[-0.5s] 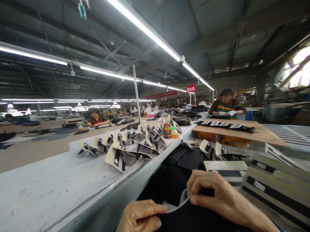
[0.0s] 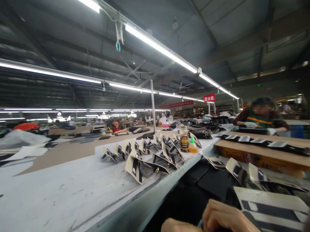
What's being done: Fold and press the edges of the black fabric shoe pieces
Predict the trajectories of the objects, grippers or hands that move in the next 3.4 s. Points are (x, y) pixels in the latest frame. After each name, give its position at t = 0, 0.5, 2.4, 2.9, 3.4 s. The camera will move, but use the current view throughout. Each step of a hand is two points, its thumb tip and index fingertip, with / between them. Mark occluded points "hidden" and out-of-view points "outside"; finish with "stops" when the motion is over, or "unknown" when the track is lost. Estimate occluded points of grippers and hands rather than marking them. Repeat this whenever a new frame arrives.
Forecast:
black fabric piece with plastic-wrapped handle: outside outside outside (203, 231) outside

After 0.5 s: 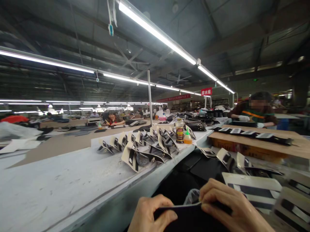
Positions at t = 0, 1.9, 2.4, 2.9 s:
black fabric piece with plastic-wrapped handle: (190, 218) (194, 210) (192, 209) (196, 218)
left hand: (171, 210)/(176, 209) (174, 214)/(178, 202) outside/(183, 210) unknown
right hand: (200, 203)/(209, 215) (213, 199)/(206, 197) unknown

